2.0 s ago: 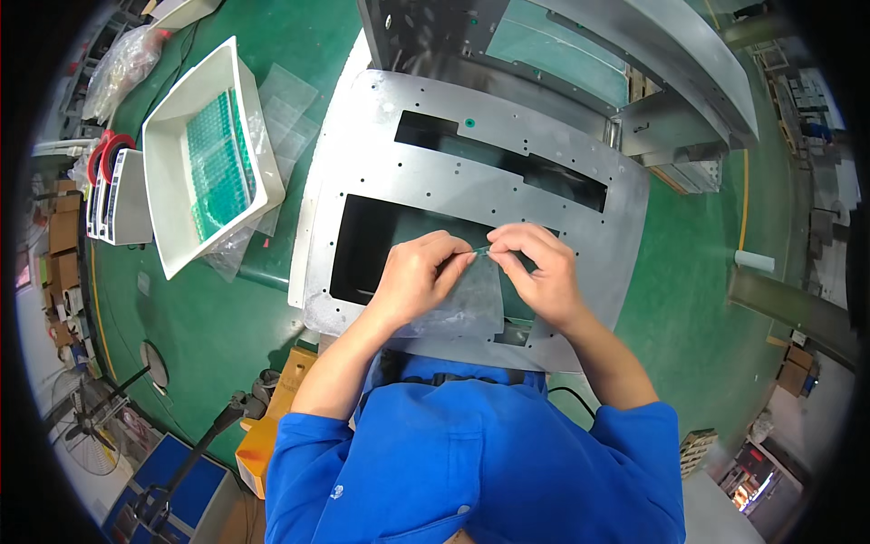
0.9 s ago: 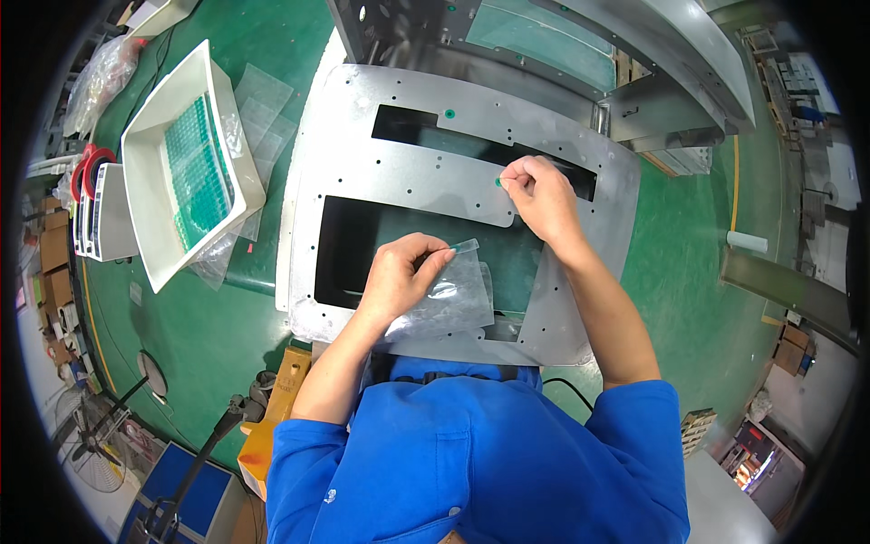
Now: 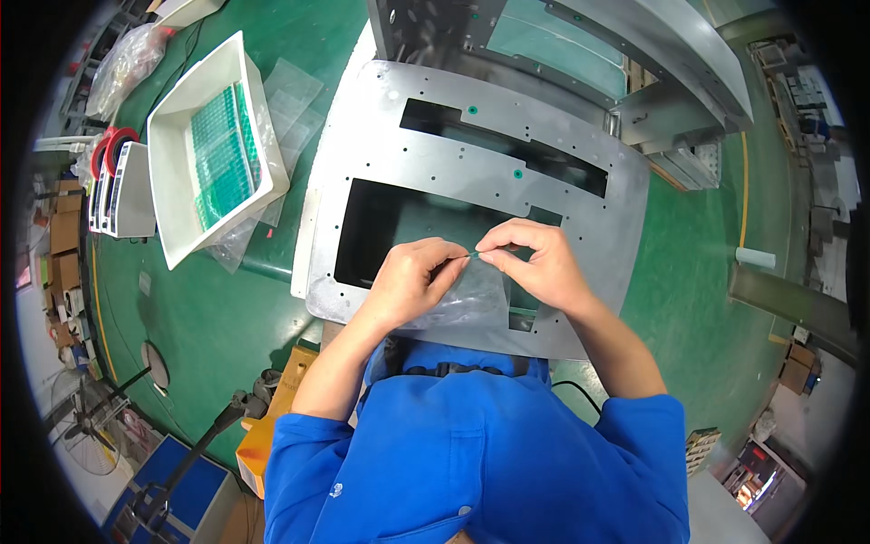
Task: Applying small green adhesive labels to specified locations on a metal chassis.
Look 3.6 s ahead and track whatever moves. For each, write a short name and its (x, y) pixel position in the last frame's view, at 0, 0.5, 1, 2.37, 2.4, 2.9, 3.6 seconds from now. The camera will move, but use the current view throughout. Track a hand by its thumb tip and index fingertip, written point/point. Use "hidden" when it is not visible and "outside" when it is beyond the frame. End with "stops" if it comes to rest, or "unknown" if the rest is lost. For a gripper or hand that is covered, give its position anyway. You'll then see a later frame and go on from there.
clear plastic sticker backing sheet: (466, 296) (468, 287) (469, 286) (432, 405) (434, 405) (459, 387) (469, 356)
small green dot sticker: (474, 253) (499, 196) stops
small green dot sticker: hidden hidden hidden (489, 388) (490, 388) (519, 363) (565, 277)
left hand: (463, 263)/(461, 255) (462, 249)/(460, 248) (464, 250)/(461, 248) (471, 383)/(473, 378) (472, 382)/(474, 377) (501, 361)/(504, 354) (497, 319)/(490, 314)
right hand: (489, 256)/(487, 247) (510, 197)/(511, 196) (506, 196)/(507, 197) (501, 387)/(502, 381) (502, 387)/(505, 381) (527, 364)/(531, 360) (570, 277)/(572, 274)

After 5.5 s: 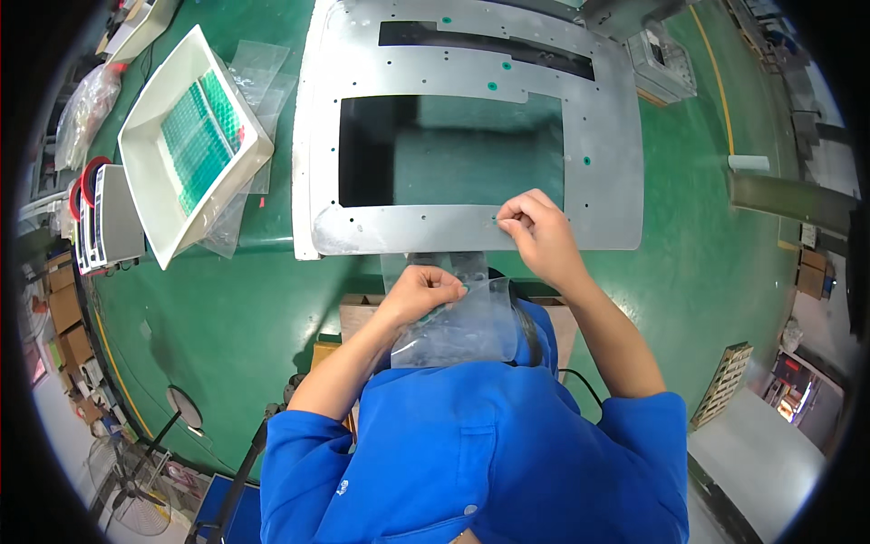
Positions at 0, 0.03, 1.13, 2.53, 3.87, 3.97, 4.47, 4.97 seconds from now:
clear plastic sticker backing sheet: (458, 324) (458, 324) (458, 318) (424, 310) (367, 271) (366, 267) (368, 262) hidden
left hand: (463, 289)/(459, 292) (462, 291)/(458, 295) (457, 292)/(452, 295) (427, 280)/(425, 268) (350, 231)/(349, 229) stops
right hand: (507, 226)/(506, 223) (507, 221)/(506, 218) (505, 216)/(503, 212) (443, 260)/(444, 245) (364, 155)/(366, 151) (361, 148)/(363, 145) stops

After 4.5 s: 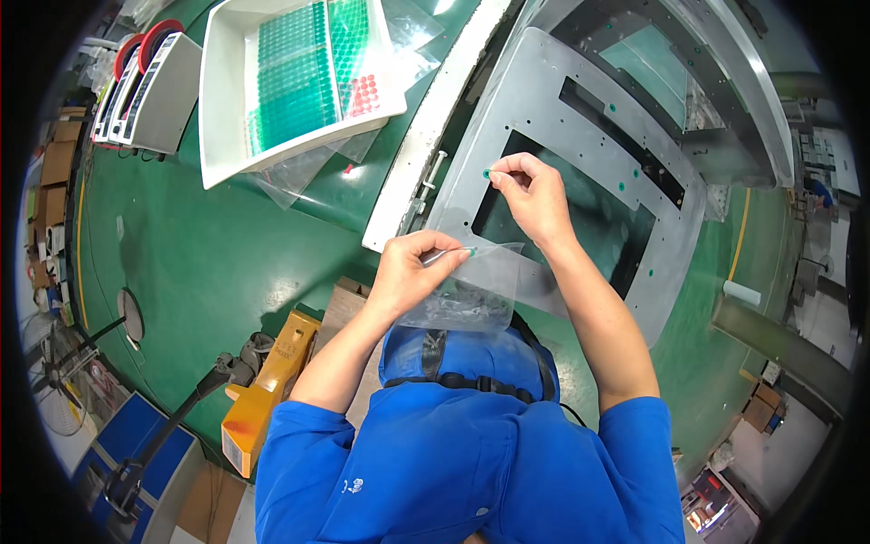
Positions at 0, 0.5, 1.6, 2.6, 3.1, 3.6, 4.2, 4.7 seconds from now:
clear plastic sticker backing sheet: (465, 290) hidden (461, 290) (440, 324) (479, 338) (524, 145) hidden hidden
gray metal chassis with cutouts: (579, 189) (579, 189) (579, 189) (574, 190) (606, 233) (661, 123) (616, 58) (636, 85)
right hand: (495, 175)/(495, 172) (495, 175)/(495, 172) (486, 163)/(498, 154) (550, 277)/(559, 266) (637, 258)/(633, 267) (758, 236)/(744, 215) (726, 191)/(709, 173) (552, 390)/(549, 383)

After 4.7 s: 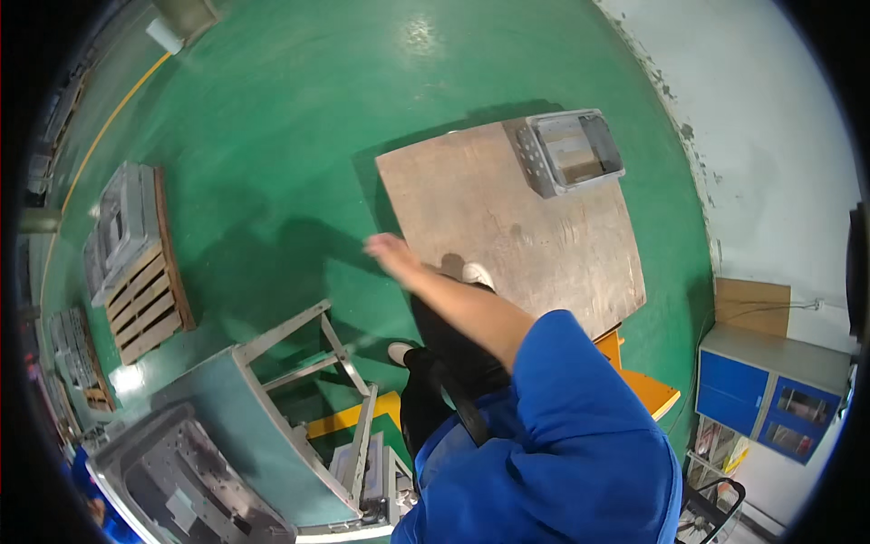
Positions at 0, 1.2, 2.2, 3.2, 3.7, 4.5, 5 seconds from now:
clear plastic sticker backing sheet: hidden (483, 459) outside outside (266, 518) (297, 497) (297, 496)
gray metal chassis with cutouts: (568, 151) (538, 166) (288, 448) (251, 473) stops
small green dot sticker: hidden hidden hidden (231, 533) (232, 511) (213, 419) (215, 419)
left hand: (282, 454)/(275, 446) (458, 468)/(456, 472) outside (248, 540)/(245, 542) (246, 513)/(249, 512) (286, 506)/(294, 505) (285, 505)/(293, 504)
right hand: (370, 253)/(370, 252) (545, 161)/(536, 136) (384, 471)/(371, 478) (224, 531)/(222, 529) (228, 501)/(225, 502) (211, 424)/(209, 423) (212, 423)/(212, 420)

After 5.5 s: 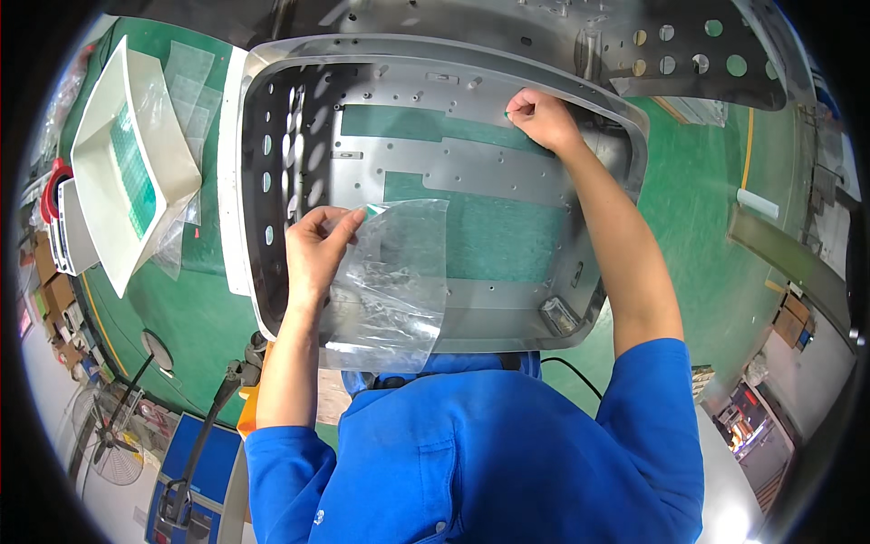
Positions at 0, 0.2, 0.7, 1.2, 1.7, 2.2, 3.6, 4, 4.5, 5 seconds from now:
clear plastic sticker backing sheet: (389, 284) (389, 284) (391, 285) (392, 285) (393, 301) (426, 306) (419, 289) stops
small green dot sticker: hidden hidden hidden hidden hidden (419, 267) (450, 149) stops
left hand: (361, 214)/(354, 220) (361, 214)/(355, 220) (362, 214)/(355, 220) (363, 214)/(357, 218) (388, 236)/(383, 231) (398, 274)/(395, 266) (392, 251)/(389, 247) stops
right hand: (512, 116)/(511, 113) (510, 117)/(511, 111) (525, 132)/(513, 109) (502, 154)/(513, 115) (458, 207)/(457, 167) (436, 266)/(432, 254) (464, 152)/(459, 150) (463, 151)/(460, 149) stops

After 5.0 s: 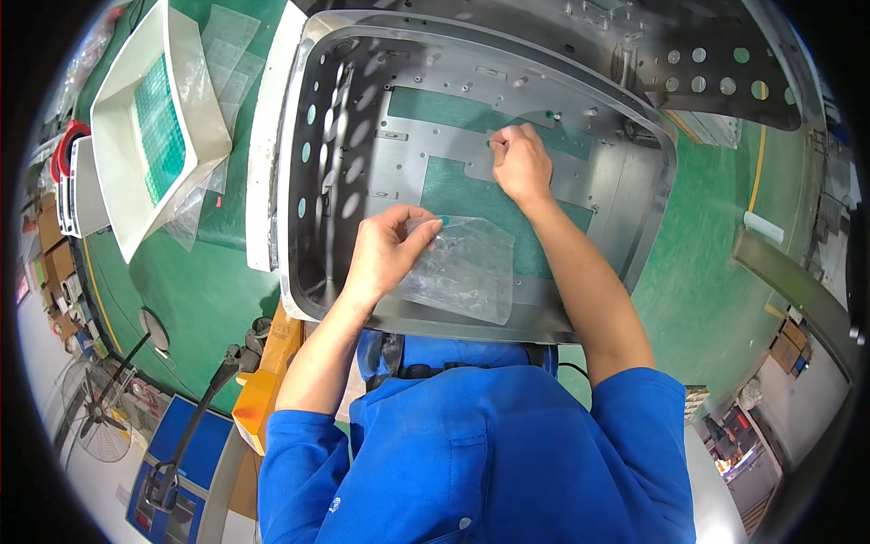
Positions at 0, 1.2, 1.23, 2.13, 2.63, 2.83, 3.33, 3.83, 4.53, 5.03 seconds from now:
clear plastic sticker backing sheet: (459, 269) (479, 303) (479, 303) (458, 270) (436, 266) (437, 265) (439, 265) (442, 265) (452, 302) (424, 312)
small green dot sticker: hidden (480, 256) (480, 255) (500, 179) (497, 169) stops
small green dot sticker: hidden hidden hidden hidden hidden hidden hidden hidden (425, 255) (402, 254)
left hand: (436, 227)/(430, 225) (452, 266)/(451, 259) (454, 266)/(454, 261) (432, 228)/(421, 239) (400, 221)/(390, 236) (402, 219)/(391, 235) (403, 219)/(394, 233) (407, 218)/(398, 232) (411, 263)/(414, 261) (390, 262)/(387, 264)
right hand: (496, 144)/(497, 141) (488, 266)/(485, 256) (487, 266)/(484, 257) (504, 184)/(506, 181) (506, 172)/(505, 171) (505, 172)/(504, 171) (503, 172)/(505, 171) (500, 169)/(509, 156) (438, 263)/(431, 251) (415, 259)/(414, 251)

